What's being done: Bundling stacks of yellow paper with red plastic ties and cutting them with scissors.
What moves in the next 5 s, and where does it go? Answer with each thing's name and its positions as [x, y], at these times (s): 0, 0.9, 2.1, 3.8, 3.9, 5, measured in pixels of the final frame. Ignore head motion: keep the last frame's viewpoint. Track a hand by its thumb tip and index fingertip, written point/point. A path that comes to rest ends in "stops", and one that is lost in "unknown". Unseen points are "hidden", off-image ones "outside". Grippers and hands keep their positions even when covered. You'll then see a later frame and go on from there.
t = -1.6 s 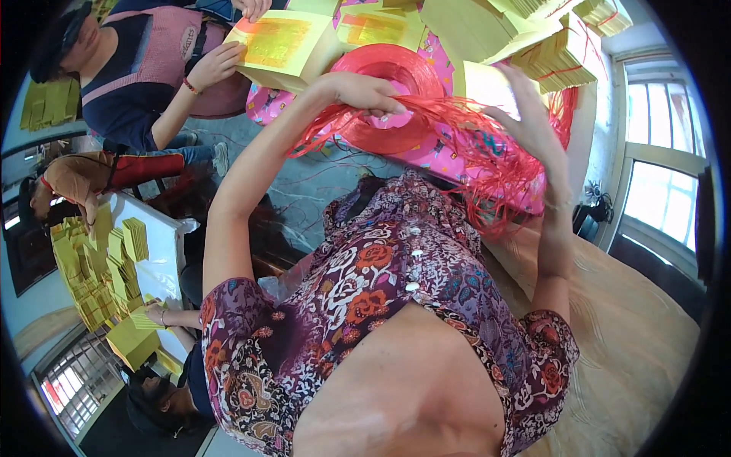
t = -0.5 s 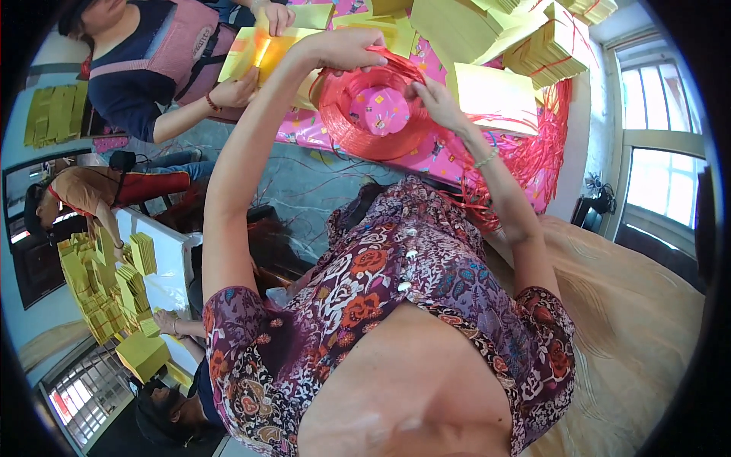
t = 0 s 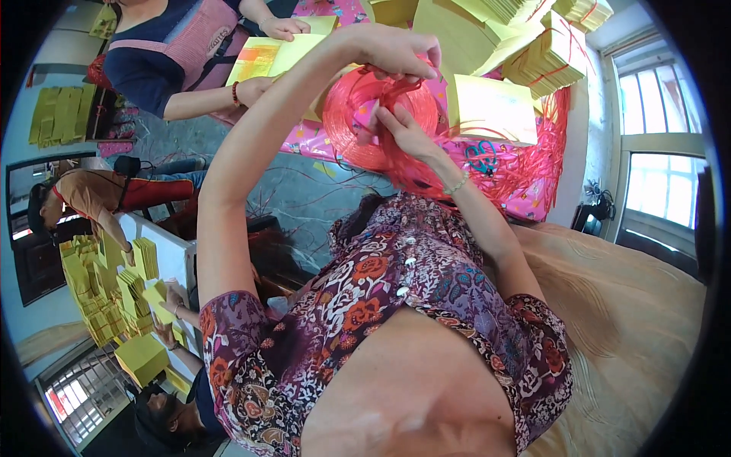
bundle of red plastic ties: [394, 131] [456, 95] [426, 158] [363, 193] [363, 194] [377, 193]
blue-handled scissors: [481, 160] [481, 160] [481, 160] [516, 156] [520, 153] [506, 112]
left hand: [435, 79]/[428, 70] [370, 48]/[382, 63] [436, 168]/[433, 175] [359, 140]/[365, 149] [357, 139]/[363, 148] [393, 154]/[394, 164]
right hand: [378, 109]/[373, 120] [459, 105]/[457, 115] [442, 97]/[431, 113] [514, 146]/[522, 146] [521, 142]/[528, 141] [398, 123]/[394, 101]

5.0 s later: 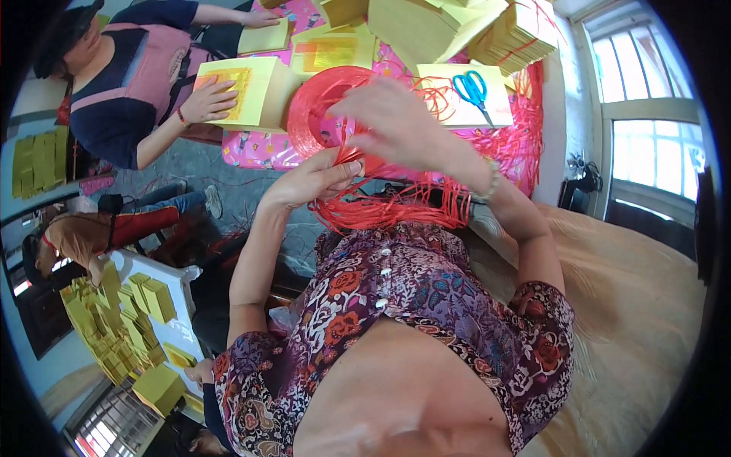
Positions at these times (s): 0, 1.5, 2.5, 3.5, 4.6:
bundle of red plastic ties: [348, 208] [397, 177] [413, 143] [382, 90] [381, 93]
left hand: [358, 166]/[362, 175] [320, 187]/[318, 193] [324, 158]/[318, 167] [328, 90]/[326, 87] [307, 108]/[297, 110]
right hand: [358, 133]/[350, 111] [496, 167]/[502, 162] [501, 153]/[503, 156] [391, 98]/[385, 101] [390, 102]/[381, 94]

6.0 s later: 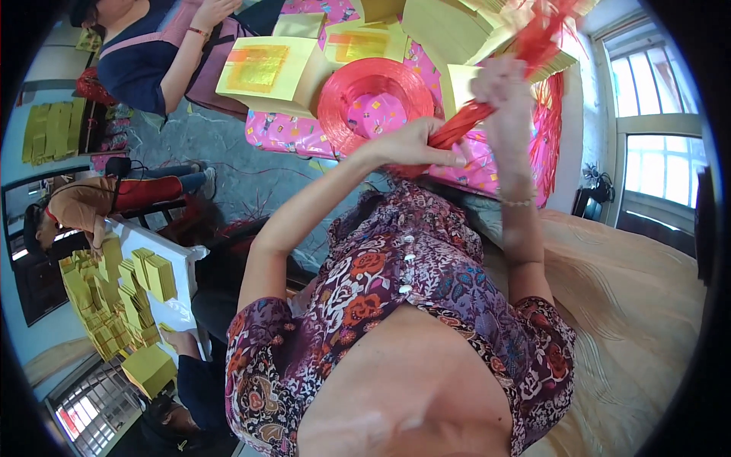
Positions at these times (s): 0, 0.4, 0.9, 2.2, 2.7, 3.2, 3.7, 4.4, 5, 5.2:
bundle of red plastic ties: [455, 128] [452, 171] [415, 180] [409, 148] [403, 108] [416, 70] [435, 78] [438, 73] [425, 111] [429, 98]
left hand: [456, 156]/[454, 147] [350, 182]/[338, 190] [342, 173]/[325, 182] [343, 145]/[325, 152] [367, 128]/[359, 130] [379, 39]/[362, 57] [338, 46]/[324, 65] [312, 32]/[336, 34] [307, 84]/[314, 82] [307, 69]/[324, 59]
right hand: [525, 66]/[508, 83] [553, 166]/[550, 167] [498, 180]/[486, 182] [490, 178]/[503, 143] [418, 119]/[416, 109] [411, 95]/[398, 94] [450, 105]/[452, 117] [472, 112]/[470, 118] [464, 139]/[472, 155] [469, 136]/[474, 152]

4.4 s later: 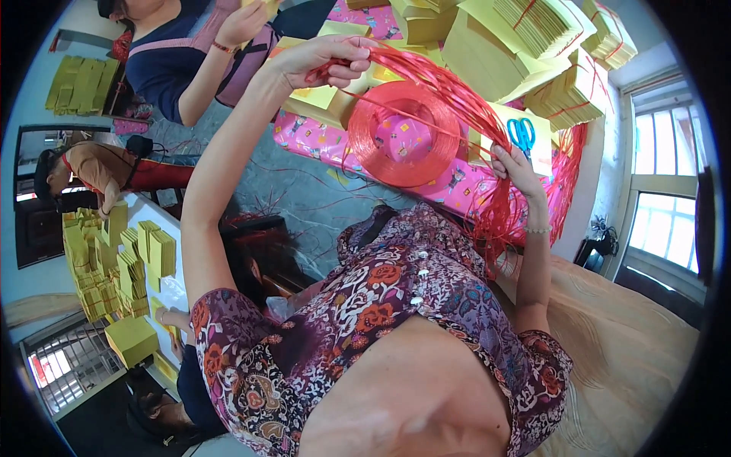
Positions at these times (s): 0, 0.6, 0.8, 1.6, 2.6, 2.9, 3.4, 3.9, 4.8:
bundle of red plastic ties: [471, 109] [452, 142] [458, 130] [489, 126] [482, 209] [455, 200] [426, 212] [427, 186] [419, 171]
left hand: [364, 51]/[384, 56] [348, 97]/[354, 96] [352, 84]/[368, 77] [365, 67]/[349, 40] [387, 196]/[376, 201] [345, 177]/[334, 183] [322, 162]/[324, 168] [327, 124]/[332, 124] [407, 157]/[402, 147]
right hand: [494, 148]/[492, 154] [484, 173]/[489, 189] [489, 170]/[491, 186] [488, 152]/[488, 170] [599, 219]/[588, 221] [572, 232]/[564, 235] [491, 241]/[494, 246] [482, 242]/[485, 250] [414, 161]/[425, 130]

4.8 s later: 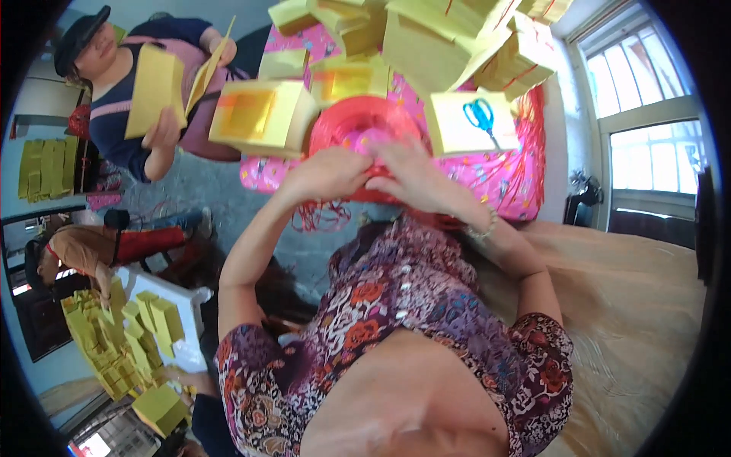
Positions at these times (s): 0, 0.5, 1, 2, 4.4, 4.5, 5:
bundle of red plastic ties: [383, 189] [411, 183] [422, 172] [362, 143] [459, 146] [468, 161] [440, 225]
left hand: [367, 177]/[361, 169] [376, 199]/[376, 193] [324, 181]/[313, 191] [345, 157]/[330, 162] [430, 186]/[413, 199] [401, 211]/[386, 220] [342, 239]/[334, 245]
right hand: [375, 180]/[378, 146] [431, 190]/[428, 188] [508, 182]/[512, 193] [370, 151]/[369, 149] [606, 50]/[600, 65] [627, 85]/[617, 93] [571, 209]/[567, 215]

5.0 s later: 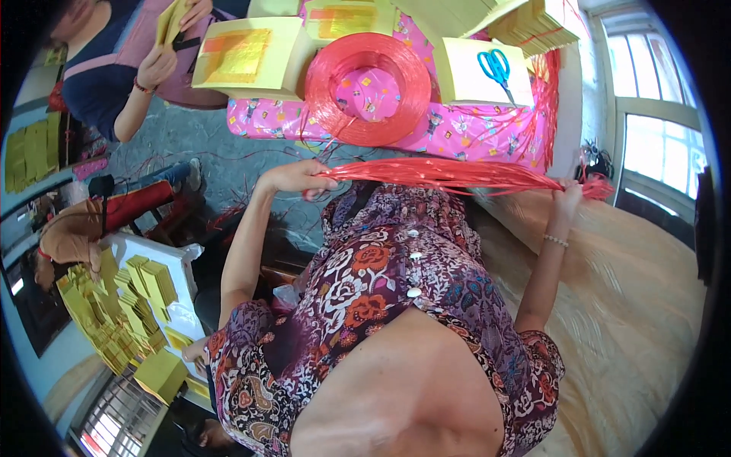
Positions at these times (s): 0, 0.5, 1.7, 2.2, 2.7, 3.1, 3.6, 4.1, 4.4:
bundle of red plastic ties: [440, 174] [392, 143] [389, 124] [463, 97] [423, 99] [382, 86] [375, 53] [334, 71] [390, 68]
left hand: [332, 186]/[325, 192] [340, 149]/[322, 159] [395, 141]/[374, 139] [317, 129]/[296, 139] [392, 108]/[364, 113] [367, 106]/[354, 105] [343, 35]/[331, 51] [322, 22]/[309, 43] [303, 83]/[279, 95]
right hand: [577, 175]/[573, 181] [490, 179]/[486, 181] [387, 133]/[409, 148] [553, 112]/[555, 132] [459, 86]/[463, 52] [400, 87]/[398, 98] [374, 54]/[371, 68] [345, 90]/[352, 109] [407, 75]/[420, 90]

